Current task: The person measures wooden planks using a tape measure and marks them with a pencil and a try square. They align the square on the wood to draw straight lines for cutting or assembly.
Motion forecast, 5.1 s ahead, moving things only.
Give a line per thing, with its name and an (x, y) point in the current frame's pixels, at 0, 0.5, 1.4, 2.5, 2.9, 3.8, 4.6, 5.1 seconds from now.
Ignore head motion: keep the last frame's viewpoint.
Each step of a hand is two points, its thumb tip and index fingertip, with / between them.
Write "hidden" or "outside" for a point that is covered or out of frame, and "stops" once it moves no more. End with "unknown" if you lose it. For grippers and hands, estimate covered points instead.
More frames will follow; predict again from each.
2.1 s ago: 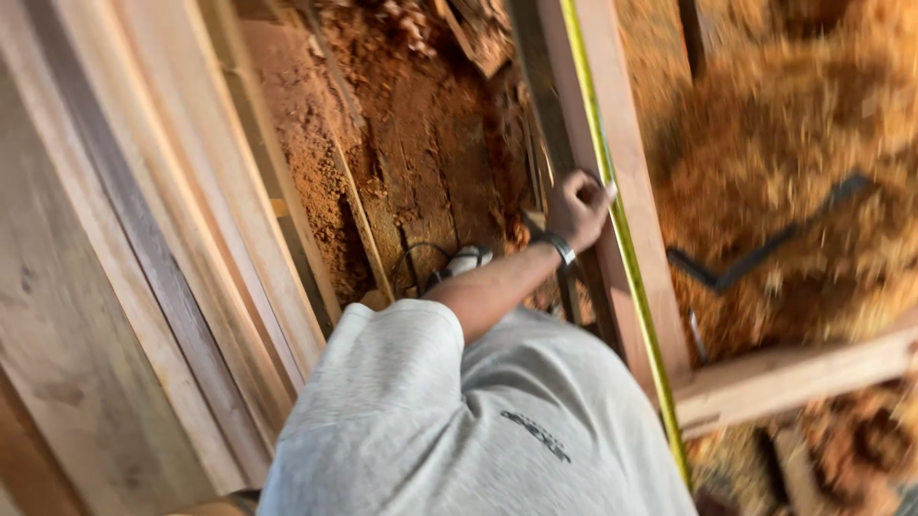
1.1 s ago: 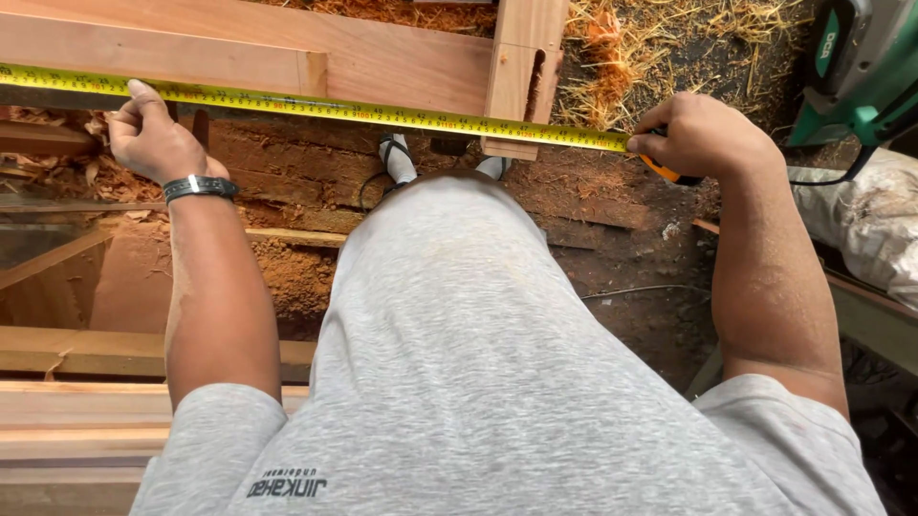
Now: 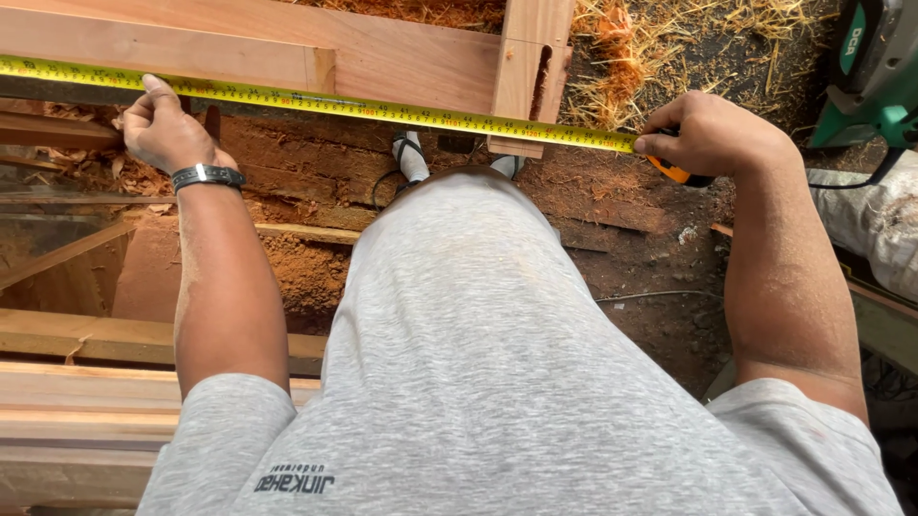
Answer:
green and orange tape measure: (674, 168) (676, 167) (678, 170) (672, 175) (672, 173) (668, 174) (651, 178) (649, 176)
left hand: (150, 80)/(163, 99) (147, 80)/(160, 97) (147, 81)/(161, 98) (148, 82)/(161, 96) (147, 82)/(161, 97) (147, 82)/(161, 98) (166, 87)/(176, 100) (170, 88)/(170, 89)

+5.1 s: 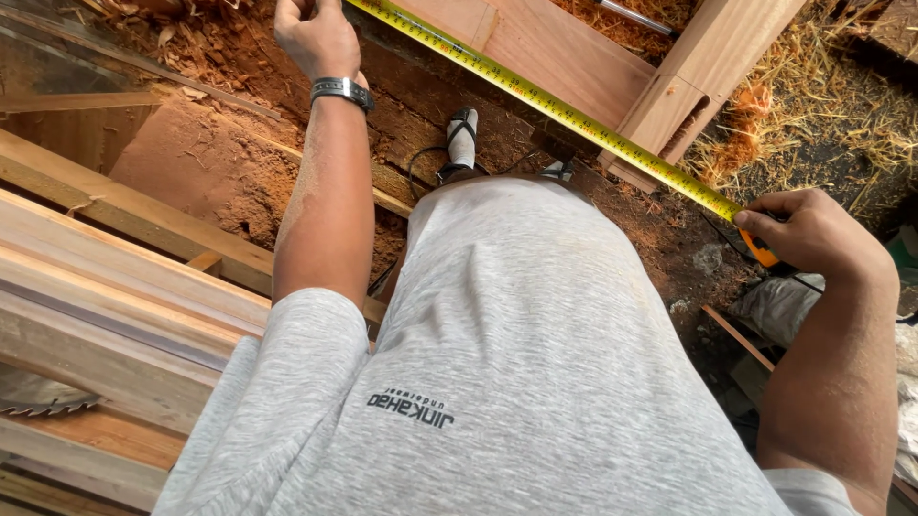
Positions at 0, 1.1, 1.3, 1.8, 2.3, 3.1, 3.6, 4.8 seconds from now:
green and orange tape measure: (763, 249) (772, 252) (771, 251) (772, 251) (768, 223) (751, 218) (741, 276) (707, 266)
left hand: outside outside outside outside outside outside outside (645, 224)/(661, 223)
right hand: (738, 219)/(741, 230) (742, 220)/(745, 230) (742, 219)/(745, 231) (743, 217)/(744, 223) (746, 217)/(746, 215) (736, 216)/(742, 226) (713, 252)/(711, 258) (683, 295)/(678, 231)

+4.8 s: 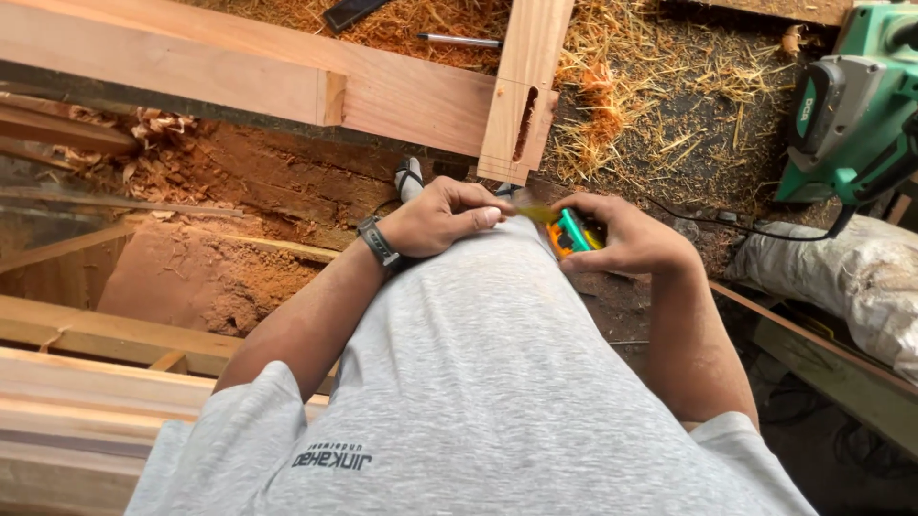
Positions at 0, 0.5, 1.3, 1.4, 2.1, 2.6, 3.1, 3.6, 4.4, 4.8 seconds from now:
green and orange tape measure: (574, 235) (697, 137) stops
metal try square with black handle: (351, 11) outside outside outside outside outside (420, 85) (406, 77) (481, 96) (479, 98)
clear pen with black ends: (460, 40) (460, 40) (460, 40) (460, 40) (460, 40) (460, 40) (449, 31) (434, 43) (473, 202) (477, 198)
wooden beam with mortise slot: (528, 75) (528, 75) (528, 75) (528, 75) (533, 54) (627, 78) (621, 156) stops
left hand: (498, 213)/(515, 209) (446, 203)/(451, 208) outside (371, 5)/outside outside (328, 44)/(305, 35) (396, 169)/(396, 131) (385, 170)/(387, 132) (433, 181)/(451, 148) (421, 182)/(467, 152)
right hand: (562, 269)/(548, 211) (666, 154)/(708, 107) (557, 267)/(553, 255) (577, 251)/(575, 236) (484, 141)/(552, 110) (596, 160)/(648, 121) (466, 19)/(470, 19) (436, 40)/(447, 38) (445, 182)/(441, 188) (457, 185)/(455, 196)

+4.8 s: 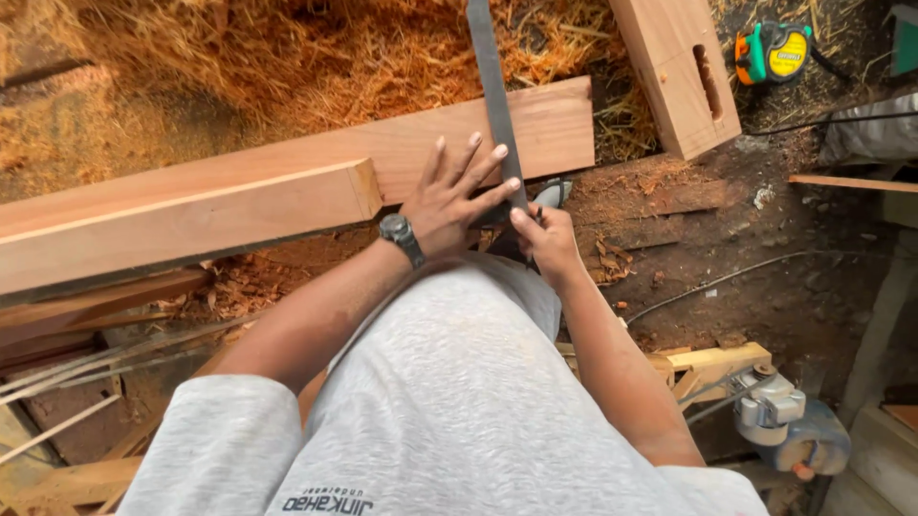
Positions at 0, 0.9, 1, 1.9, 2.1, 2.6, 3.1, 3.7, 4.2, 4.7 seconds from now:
metal try square with black handle: (499, 118) (511, 136) (510, 140) (513, 145) (513, 149) stops
clear pen with black ends: (538, 218) (547, 196) (547, 198) (547, 196) (546, 197) (555, 197) (566, 136) (614, 144) (619, 168) (588, 161)
left hand: (477, 228)/(515, 183) (480, 208)/(515, 178) stops
right hand: (513, 214)/(515, 226) (514, 194)/(511, 186) (513, 194)/(511, 186) (514, 195)/(511, 187) (513, 195)/(510, 187) (533, 187)/(526, 190) (576, 140)/(565, 125) (615, 160)/(623, 142) (638, 180)/(640, 165) (602, 175)/(606, 157)

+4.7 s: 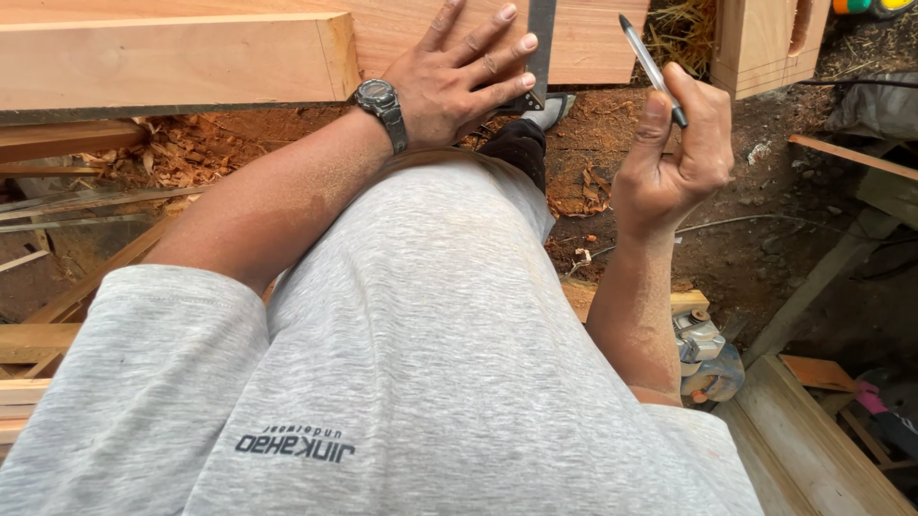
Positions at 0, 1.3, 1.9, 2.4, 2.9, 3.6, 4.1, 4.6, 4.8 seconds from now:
clear pen with black ends: (653, 70) (614, 24) (608, 21) (599, 16) (602, 18) (587, 54) (580, 124) (614, 18) (598, 15)
right hand: (663, 95)/(672, 69) (618, 41)/(621, 11) (609, 37)/(613, 5) (597, 25)/outside (602, 30)/(599, 8) (594, 76)/(593, 57) (585, 144)/(583, 124) (610, 35)/(615, 1) (595, 33)/outside

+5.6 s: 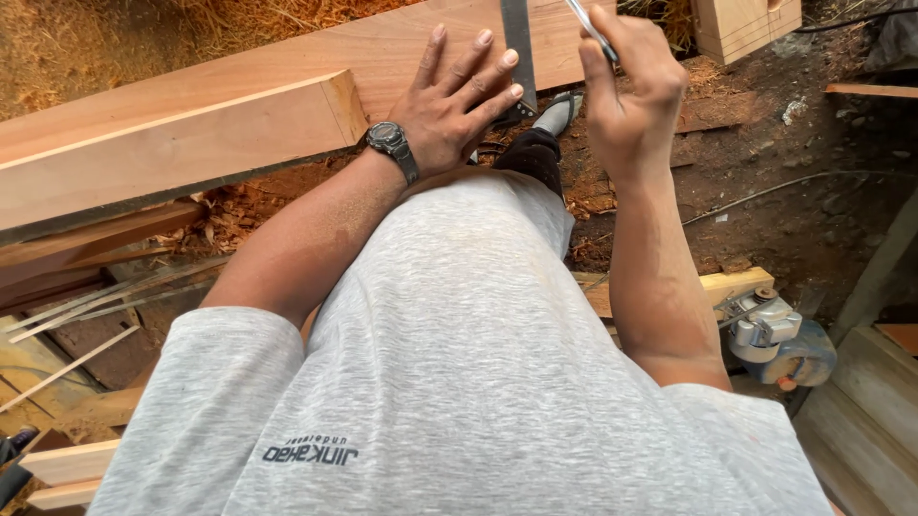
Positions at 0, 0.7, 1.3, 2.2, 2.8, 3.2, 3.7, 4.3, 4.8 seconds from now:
metal try square with black handle: (518, 40) (518, 37) (439, 48) (295, 15) (356, 51) stops
clear pen with black ends: (588, 24) (569, 144) (659, 142) (746, 74) (683, 102) outside (652, 56) (627, 55) (608, 53)
left hand: (490, 114)/(521, 89) (492, 116)/(520, 89) (460, 131)/(441, 104) outside (473, 21)/outside (471, 19)/outside (473, 13)/outside (467, 15)/outside (466, 17)/outside
right hand: (587, 45)/(588, 14) (579, 167)/(576, 143) (614, 123)/(632, 139) (725, 55)/(703, 58) (658, 87)/(646, 85) outside (674, 27)/(629, 45) (610, 43)/(595, 20) (593, 45)/(583, 18)

